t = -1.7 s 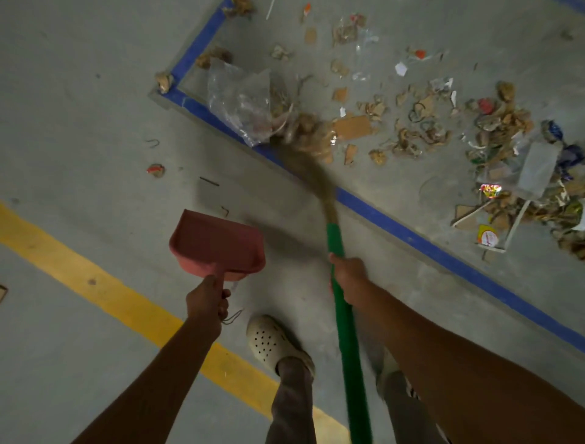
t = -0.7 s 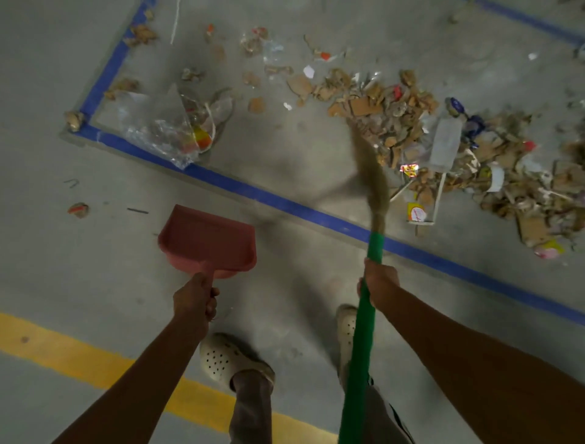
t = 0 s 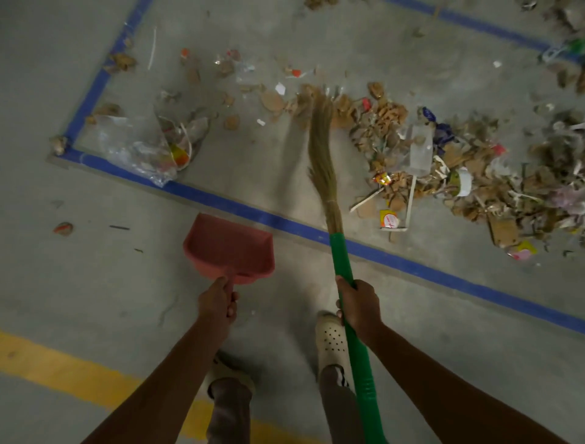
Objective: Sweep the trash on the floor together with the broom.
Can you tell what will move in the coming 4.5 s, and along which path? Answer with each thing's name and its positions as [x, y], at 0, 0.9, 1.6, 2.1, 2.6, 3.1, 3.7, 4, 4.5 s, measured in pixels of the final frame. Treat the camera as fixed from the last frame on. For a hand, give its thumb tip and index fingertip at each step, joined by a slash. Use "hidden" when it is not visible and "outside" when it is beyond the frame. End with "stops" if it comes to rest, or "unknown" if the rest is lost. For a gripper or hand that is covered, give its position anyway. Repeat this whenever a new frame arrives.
grass broom with green handle: [340, 252] [171, 296] [56, 295] [112, 262] [94, 213] [18, 194] outside outside outside
pink plastic dustpan: [229, 249] [56, 339] outside outside outside outside outside outside outside
clear plastic bag: [139, 148] [139, 148] [139, 148] [139, 148] [209, 91] [260, 102] stops
white strip scrap: hidden outside outside outside outside outside outside outside [10, 153]
small orange-brown scrap: [63, 228] [63, 228] [63, 228] [84, 162] [143, 112] [148, 113] stops
left hand: [227, 278]/[234, 287] [67, 360]/[75, 366] outside outside outside outside outside outside outside
right hand: [338, 277]/[338, 291] [170, 309]/[186, 322] [59, 314]/[82, 324] [102, 270]/[124, 288] [94, 233]/[93, 254] [28, 213]/[43, 225] outside outside outside

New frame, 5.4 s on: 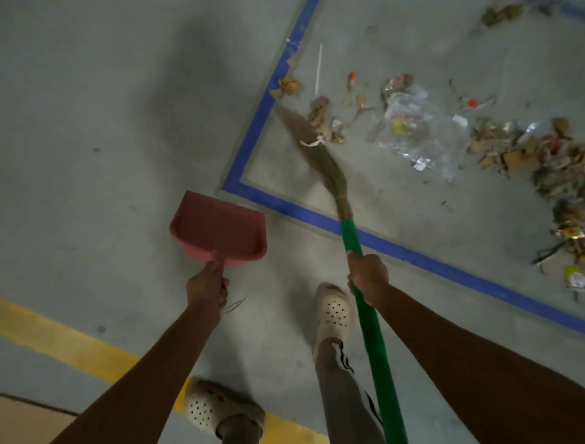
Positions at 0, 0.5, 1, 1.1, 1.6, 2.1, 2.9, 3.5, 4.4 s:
grass broom with green handle: [352, 243] [368, 205] [450, 188] [447, 178] [336, 124] [347, 107] [461, 164] [469, 207] [583, 203]
pink plastic dustpan: [219, 229] [294, 169] [332, 145] [330, 139] [265, 100] [234, 83] [344, 114] [398, 127] [482, 128]
clear plastic bag: [420, 133] [420, 133] [461, 114] [477, 108] [450, 114] [450, 114] [485, 108] [573, 102] outside
left hand: [217, 257]/[225, 269] [283, 203]/[292, 209] [317, 175]/[323, 183] [318, 171]/[323, 179] [262, 128]/[265, 139] [227, 109]/[227, 117] [327, 136]/[329, 143] [395, 142]/[390, 151] [462, 147]/[459, 157]
right hand: [349, 249]/[353, 269] [366, 219]/[370, 237] [447, 193]/[436, 213] [443, 189]/[432, 205] [333, 141]/[335, 161] [342, 115]/[334, 132] [457, 171]/[446, 188] [474, 224]/[469, 241] [579, 211]/[563, 229]

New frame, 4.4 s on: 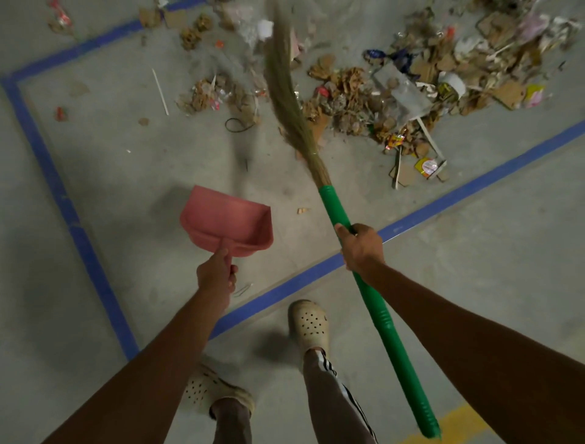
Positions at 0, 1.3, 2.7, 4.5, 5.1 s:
grass broom with green handle: [336, 212] [346, 212] [351, 217] [364, 204] [325, 172]
pink plastic dustpan: [227, 222] [258, 177] [238, 193] [272, 176] [201, 160]
clear plastic bag: [256, 41] outside stops
pile of cardboard scraps and wrappers: [366, 101] [366, 101] [366, 101] [366, 108] [292, 76]
left hand: [229, 248]/[233, 260] [249, 197]/[249, 209] [238, 203]/[237, 214] [270, 185]/[271, 195] [204, 175]/[208, 189]
right hand: [338, 223]/[343, 240] [356, 225]/[359, 229] [363, 237]/[367, 239] [355, 215]/[359, 216] [318, 197]/[326, 191]

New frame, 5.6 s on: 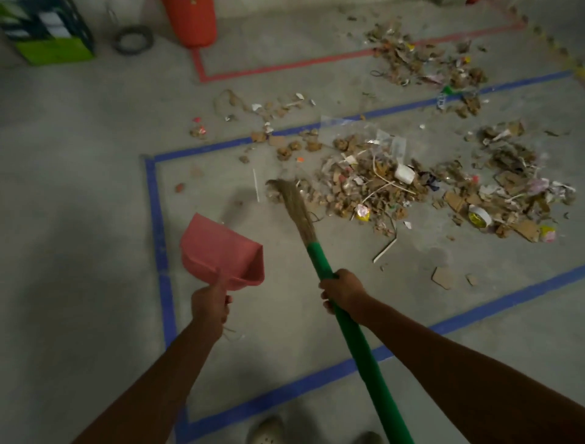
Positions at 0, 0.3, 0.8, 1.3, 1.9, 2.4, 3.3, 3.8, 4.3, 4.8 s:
grass broom with green handle: [320, 261] [267, 276] [336, 224] [305, 192] [207, 201] [237, 148] [262, 135] [251, 143] [262, 102] [209, 94]
pink plastic dustpan: [222, 253] [190, 260] [245, 211] [224, 177] [140, 177] [147, 139] [188, 101] [215, 91] [221, 70] [180, 56]
clear plastic bag: [350, 135] [350, 135] [350, 135] [350, 135] [350, 135] [350, 135] [350, 135] [350, 135] [354, 118] [354, 117]
pile of cardboard scraps and wrappers: [366, 181] [366, 181] [369, 175] [363, 182] [363, 182] [285, 107] [316, 108] [369, 187] stops
left hand: [225, 269]/[227, 291] [194, 275]/[198, 292] [247, 223]/[247, 236] [223, 193]/[224, 205] [141, 187]/[137, 200] [142, 156]/[136, 162] [178, 113]/[175, 115] [205, 98]/[201, 103] [211, 77]/[205, 81] [176, 59]/[169, 65]
right hand: [323, 287]/[327, 286] [277, 292]/[285, 296] [330, 235]/[331, 242] [306, 204]/[307, 210] [205, 207]/[210, 214] [229, 159]/[225, 166] [255, 140]/[249, 142] [246, 146]/[243, 154] [253, 106]/[249, 112] [206, 97]/[204, 102]

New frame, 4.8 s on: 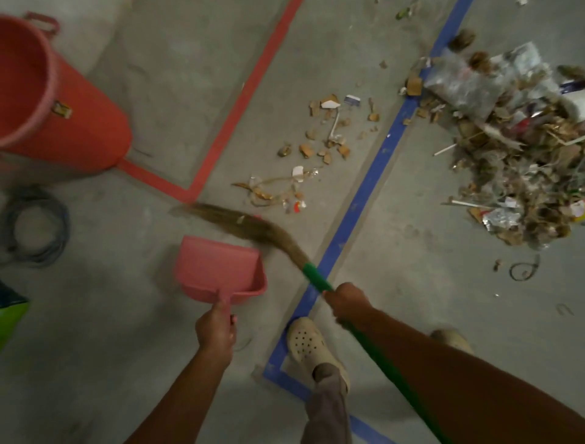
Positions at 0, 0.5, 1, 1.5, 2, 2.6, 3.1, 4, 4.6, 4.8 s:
grass broom with green handle: [318, 280] [357, 214] [378, 184] [421, 140] [506, 95] [390, 61] outside outside outside outside
pink plastic dustpan: [220, 271] [221, 211] [258, 161] [334, 79] [355, 31] [303, 1] outside outside outside outside
clear plastic bag: [464, 84] [464, 84] [464, 84] [464, 84] [515, 84] [483, 88] stops
left hand: [224, 287]/[230, 309] [223, 238]/[228, 259] [255, 181]/[256, 201] [324, 104]/[323, 121] [344, 52]/[343, 72] [294, 10]/[292, 33] outside outside outside outside
right hand: [325, 292]/[333, 304] [360, 240]/[354, 255] [377, 192]/[376, 210] [424, 154]/[419, 171] [502, 114]/[490, 125] [389, 67]/[385, 88] outside outside outside outside

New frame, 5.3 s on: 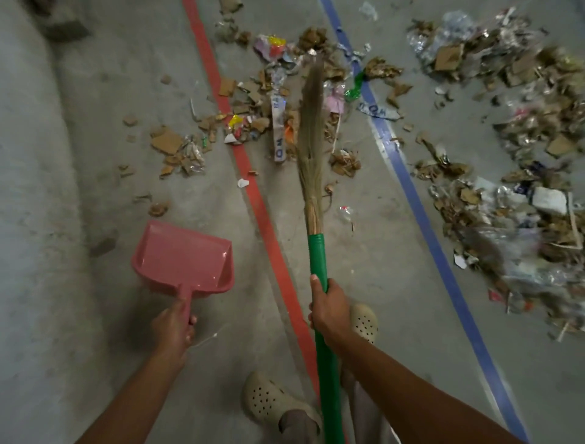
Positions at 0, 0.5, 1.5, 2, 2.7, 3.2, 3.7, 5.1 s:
grass broom with green handle: [317, 252] [418, 245] [233, 228] [237, 217] [232, 219] [278, 197] [127, 193] [341, 107]
pink plastic dustpan: [184, 259] [285, 219] [157, 235] [100, 226] [124, 192] [131, 195] [52, 204] [208, 69]
pile of cardboard scraps with pink and orange wrappers: [274, 105] [274, 105] [274, 105] [278, 108] [267, 59] [270, 51] [223, 45] outside
left hand: [183, 292]/[189, 312] [278, 248]/[283, 262] [166, 262]/[175, 276] [101, 251]/[107, 261] [122, 216]/[126, 235] [132, 217]/[142, 237] [55, 224]/[67, 246] [200, 90]/[201, 105]
right hand: [314, 274]/[312, 290] [414, 256]/[409, 271] [241, 243]/[253, 253] [234, 226]/[233, 242] [231, 236]/[236, 247] [274, 216]/[268, 233] [128, 205]/[144, 216] [334, 115]/[324, 126]

